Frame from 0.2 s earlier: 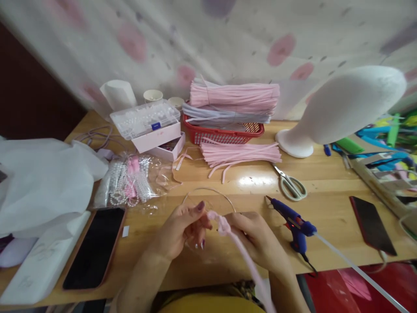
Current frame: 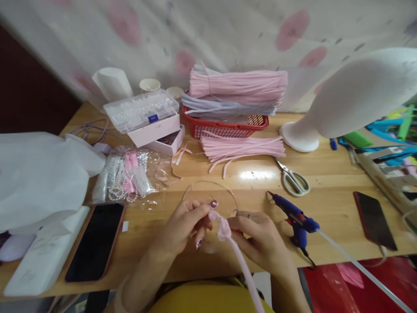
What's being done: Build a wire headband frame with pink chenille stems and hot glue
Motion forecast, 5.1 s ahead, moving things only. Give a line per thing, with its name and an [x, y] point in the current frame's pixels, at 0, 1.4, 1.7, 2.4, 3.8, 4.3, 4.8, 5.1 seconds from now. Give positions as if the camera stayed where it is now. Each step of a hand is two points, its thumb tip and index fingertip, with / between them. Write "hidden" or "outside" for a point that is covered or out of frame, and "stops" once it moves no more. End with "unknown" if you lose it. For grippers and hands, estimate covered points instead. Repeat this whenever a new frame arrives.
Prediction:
thin wire headband frame: [208, 210] [223, 218] [222, 216] [222, 220] [240, 234] stops
pink chenille stem with knotted end: [240, 256] [240, 135] [251, 121] [261, 127] [266, 138] [272, 143] [278, 146] [277, 143]
blue hot glue gun: [296, 219] [295, 215] [311, 220] [340, 228] [280, 204] [282, 208] stops
left hand: [218, 203]/[205, 225] [212, 168]/[211, 189] [215, 182]/[215, 181] [219, 167]/[217, 178] [228, 182]/[225, 191] [233, 181]/[229, 190] stops
right hand: [223, 230]/[224, 234] [282, 220]/[291, 244] unknown

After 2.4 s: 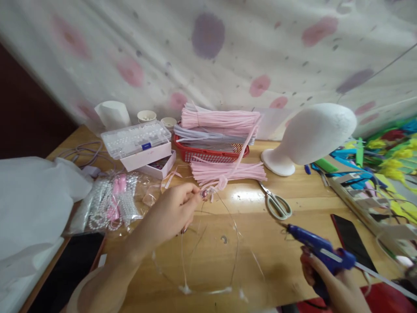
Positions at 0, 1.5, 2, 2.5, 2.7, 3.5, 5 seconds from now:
thin wire headband frame: [205, 248] [223, 263] [223, 264] [223, 264] [223, 265] [222, 267] [225, 271]
pink chenille stem with knotted end: [238, 158] [244, 166] [249, 171] [254, 174] [254, 171] [258, 177] [257, 166]
blue hot glue gun: [322, 252] [264, 227] [266, 231] [267, 232] [267, 233] [261, 230] [260, 228]
left hand: [204, 193]/[203, 203] [213, 206]/[210, 216] [217, 205]/[213, 215] [217, 205]/[213, 215] [218, 206]/[214, 215] [219, 207]/[215, 215] [221, 214]/[216, 220]
right hand: [298, 249]/[302, 255] [246, 223]/[248, 237] [249, 225]/[249, 235] unknown

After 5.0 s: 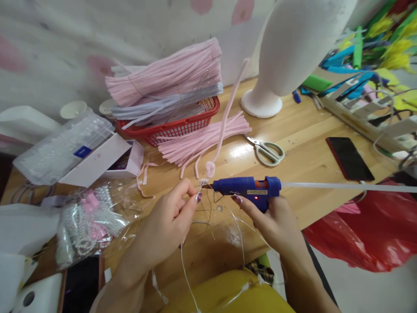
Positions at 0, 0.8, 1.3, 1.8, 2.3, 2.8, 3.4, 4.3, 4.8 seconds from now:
thin wire headband frame: [212, 256] [213, 255] [206, 237] [198, 229] [179, 256] [188, 249] [187, 252] [171, 234] [163, 207]
pink chenille stem with knotted end: [225, 122] [220, 122] [235, 109] [325, 195] [330, 286] [352, 176] [352, 277] [374, 160] outside
blue hot glue gun: [249, 190] [243, 187] [258, 186] [244, 185] stops
left hand: [198, 195]/[194, 205] [201, 193]/[196, 205] [195, 191]/[193, 201] [200, 201]/[206, 204] [207, 235]/[220, 250] [200, 217]/[210, 226] [199, 220]/[205, 230] [153, 213]/[159, 222] [145, 203]/[148, 203]
right hand: [235, 194]/[236, 203] [232, 191]/[230, 197] [250, 187]/[251, 200] [260, 193]/[252, 184] [218, 232]/[231, 229] [222, 194]/[240, 213] [211, 205]/[232, 227] [263, 143]/[292, 171] [375, 115]/[356, 142]

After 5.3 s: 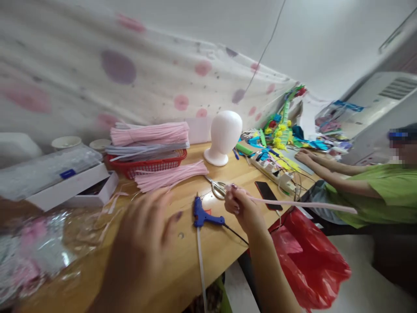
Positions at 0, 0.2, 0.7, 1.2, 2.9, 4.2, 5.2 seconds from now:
thin wire headband frame: [143, 204] [141, 224] [132, 232] [131, 221] [122, 217] [131, 238] [132, 234]
pink chenille stem with knotted end: [296, 203] [263, 209] [253, 207] [224, 194] [197, 182] [207, 214] [211, 212]
blue hot glue gun: [202, 215] [202, 215] [202, 215] [203, 216] hidden [215, 224] [210, 225]
right hand: [231, 187]/[232, 201] [203, 200]/[207, 219] [191, 201]/[203, 218] [220, 224]/[213, 214] unknown

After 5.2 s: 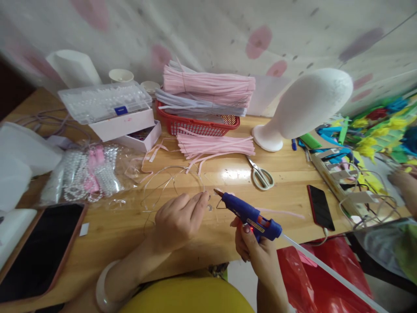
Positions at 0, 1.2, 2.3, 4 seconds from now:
thin wire headband frame: [171, 193] [173, 193] [176, 201] [169, 208]
pink chenille stem with knotted end: [267, 210] [267, 205] [357, 237] [330, 276]
blue hot glue gun: [251, 218] [253, 219] [252, 202] [251, 194]
left hand: [202, 199]/[207, 194] [204, 199]/[210, 196] [214, 196]/[220, 189] [180, 218]/[190, 218]
right hand: [241, 222]/[233, 226] [240, 220]/[232, 223] [250, 207]/[250, 195] [262, 203]/[254, 223]

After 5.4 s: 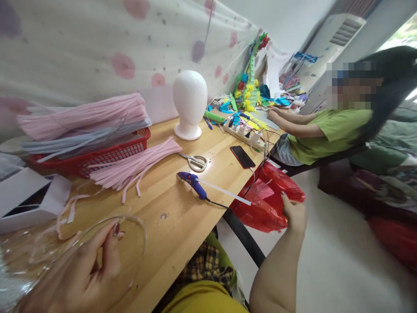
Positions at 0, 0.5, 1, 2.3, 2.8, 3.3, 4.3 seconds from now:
thin wire headband frame: hidden [77, 279] [69, 300] outside outside outside outside

